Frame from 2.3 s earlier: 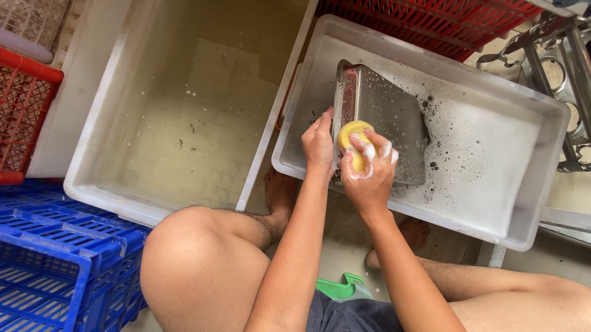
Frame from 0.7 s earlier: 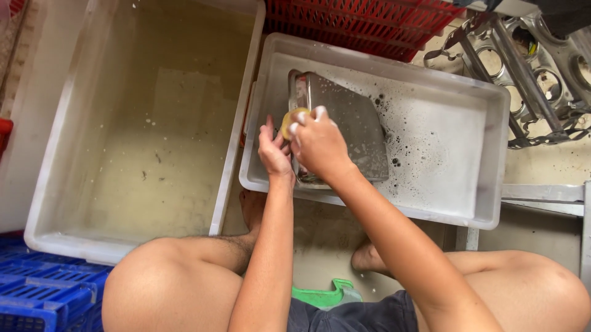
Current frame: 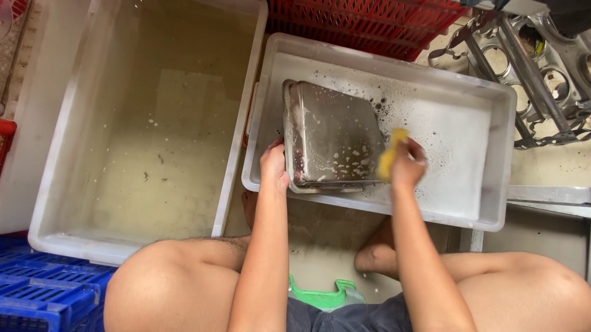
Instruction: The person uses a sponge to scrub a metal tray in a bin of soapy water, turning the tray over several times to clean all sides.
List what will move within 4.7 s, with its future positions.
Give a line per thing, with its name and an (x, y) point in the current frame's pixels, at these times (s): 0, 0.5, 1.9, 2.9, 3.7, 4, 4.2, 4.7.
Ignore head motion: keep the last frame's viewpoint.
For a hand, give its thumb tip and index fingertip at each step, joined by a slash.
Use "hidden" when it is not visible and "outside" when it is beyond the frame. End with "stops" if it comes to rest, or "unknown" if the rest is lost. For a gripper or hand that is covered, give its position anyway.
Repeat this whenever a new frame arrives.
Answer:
rectangular stainless steel tray: (331, 136) (329, 141) (353, 133) (358, 130) (356, 132) (355, 134) (358, 134) (391, 125)
yellow sponge: (392, 154) (402, 174) (351, 126) (335, 110) (385, 96) (404, 102) (416, 105) (439, 100)
left hand: (285, 143)/(283, 136) (288, 151)/(292, 153) (322, 118)/(325, 130) (307, 108)/(343, 129) (315, 113)/(331, 137) (310, 118)/(326, 142) (311, 117)/(326, 142) (354, 98)/(350, 144)
right hand: (402, 144)/(407, 142) (398, 163)/(410, 156) (349, 133)/(351, 124) (336, 132)/(331, 121) (383, 88)/(386, 79) (406, 92)/(409, 82) (417, 95)/(421, 86) (442, 91)/(447, 80)

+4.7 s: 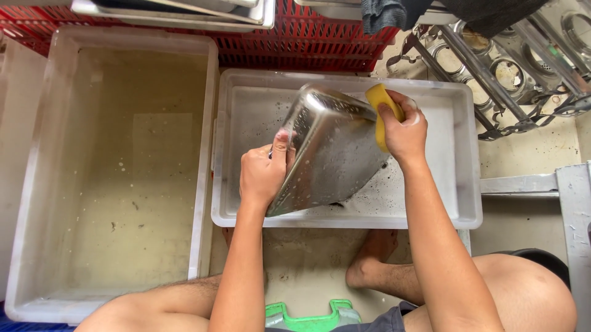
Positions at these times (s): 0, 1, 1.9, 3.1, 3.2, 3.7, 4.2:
rectangular stainless steel tray: (328, 150) (335, 184) (336, 171) (342, 166) stops
yellow sponge: (382, 113) (334, 171) (356, 156) (412, 175) (415, 172) (416, 179) (411, 178)
left hand: (286, 130)/(294, 174) (263, 136)/(260, 164) (315, 145)/(306, 159) (361, 141)/(352, 159) stops
right hand: (381, 105)/(386, 93) (326, 176)/(334, 163) (361, 163)/(357, 155) (421, 166)/(429, 166) (417, 170)/(422, 166) (424, 170)/(426, 169) (421, 169)/(421, 167)

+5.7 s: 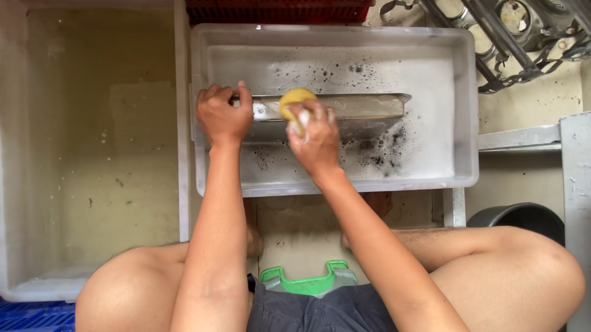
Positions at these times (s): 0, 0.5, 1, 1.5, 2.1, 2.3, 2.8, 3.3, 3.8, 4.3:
rectangular stainless steel tray: (314, 113) (312, 116) (313, 121) (321, 121) (321, 121) (320, 121) (318, 127) (328, 133) (321, 133) (322, 135)
yellow sponge: (296, 106) (354, 107) (238, 122) (291, 125) (308, 130) (281, 134) (245, 140) (268, 144) (350, 132) (317, 141)
left hand: (238, 88)/(239, 100) (223, 97)/(229, 114) (220, 100)/(228, 118) (232, 106)/(242, 119) (235, 108)/(249, 118) (234, 109)/(247, 119) (232, 112)/(245, 124) (232, 113)/(243, 129) (237, 105)/(250, 122) (266, 108)/(264, 131)
right hand: (294, 122)/(291, 111) (354, 117)/(355, 112) (234, 142)/(235, 127) (294, 136)/(294, 128) (301, 139)/(317, 126) (276, 142)/(286, 127) (230, 116)/(246, 115) (253, 120)/(275, 126) (341, 99)/(352, 112) (305, 112)/(321, 129)

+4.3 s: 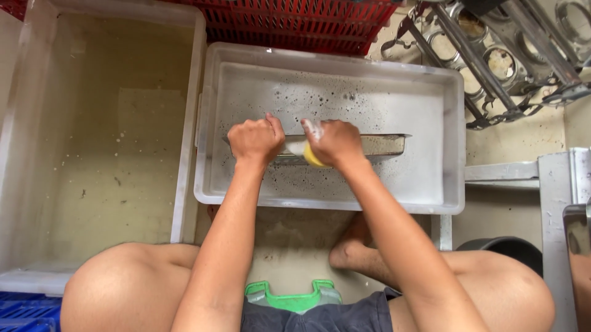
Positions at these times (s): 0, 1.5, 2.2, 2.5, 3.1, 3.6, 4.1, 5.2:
rectangular stainless steel tray: (319, 148) (304, 185) (262, 133) (265, 119) (267, 117) (264, 112) (265, 114) (254, 111)
yellow sponge: (314, 153) (368, 140) (354, 145) (372, 145) (300, 131) (257, 139) (260, 137) (255, 109)
left hand: (270, 118)/(265, 139) (235, 180)/(237, 162) (230, 176)/(220, 127) (241, 170)/(234, 115) (248, 169)/(235, 117) (245, 163)/(240, 118) (244, 157)/(240, 115) (239, 162)/(236, 110)
right hand: (305, 125)/(319, 143) (381, 118)/(372, 127) (358, 134)/(365, 129) (355, 150)/(375, 133) (293, 141)/(303, 122) (257, 153)/(258, 135) (251, 146)/(262, 135) (250, 113)/(257, 86)

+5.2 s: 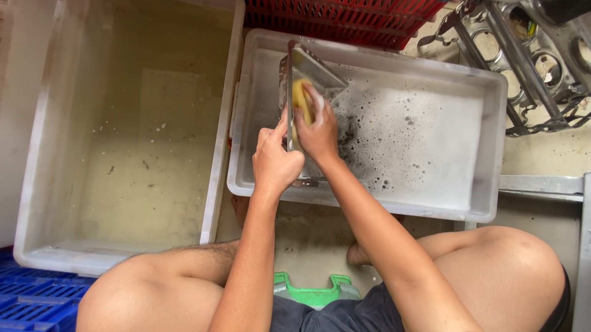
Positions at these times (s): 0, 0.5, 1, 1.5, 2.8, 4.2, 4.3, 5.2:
rectangular stainless steel tray: (307, 111) (309, 112) (314, 112) (315, 107) (405, 135) (314, 181) (315, 180) (306, 150)
yellow sponge: (303, 106) (317, 133) (337, 143) (362, 158) (481, 109) (353, 179) (349, 170) (372, 159)
left hand: (289, 161)/(288, 108) (287, 165)/(290, 111) (291, 158)/(292, 110) (282, 154)/(293, 99) (352, 153)/(384, 127) (264, 142)/(285, 122) (263, 141)/(266, 137) (248, 91)/(279, 89)
right hand: (297, 110)/(307, 83) (317, 127)/(326, 115) (336, 148)/(342, 128) (360, 152)/(368, 146) (487, 135)/(480, 108) (359, 179)/(351, 156) (357, 173)/(350, 152) (371, 161)/(379, 150)

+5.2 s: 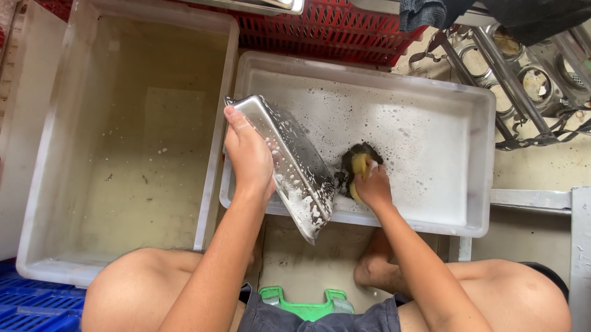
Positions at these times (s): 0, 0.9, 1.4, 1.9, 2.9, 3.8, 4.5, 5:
rectangular stainless steel tray: (286, 168) (297, 152) (299, 143) (327, 140) (323, 146) (312, 138) stops
yellow sponge: (360, 173) (328, 164) (327, 158) (365, 148) (339, 162) (320, 171) (339, 137) (333, 143)
left hand: (229, 114)/(261, 110) (277, 88)/(285, 112) (287, 92)/(291, 75) (347, 102)/(338, 101) (335, 102)/(333, 122) (313, 91)/(308, 114) (315, 91)/(316, 115) (308, 87)/(312, 109)
right hand: (358, 175)/(367, 164) (328, 160)/(340, 148) (330, 158)/(340, 145) (371, 143)/(385, 131) (348, 151)/(358, 149) (315, 177)/(340, 158) (335, 132)/(349, 124) (329, 140)/(342, 131)

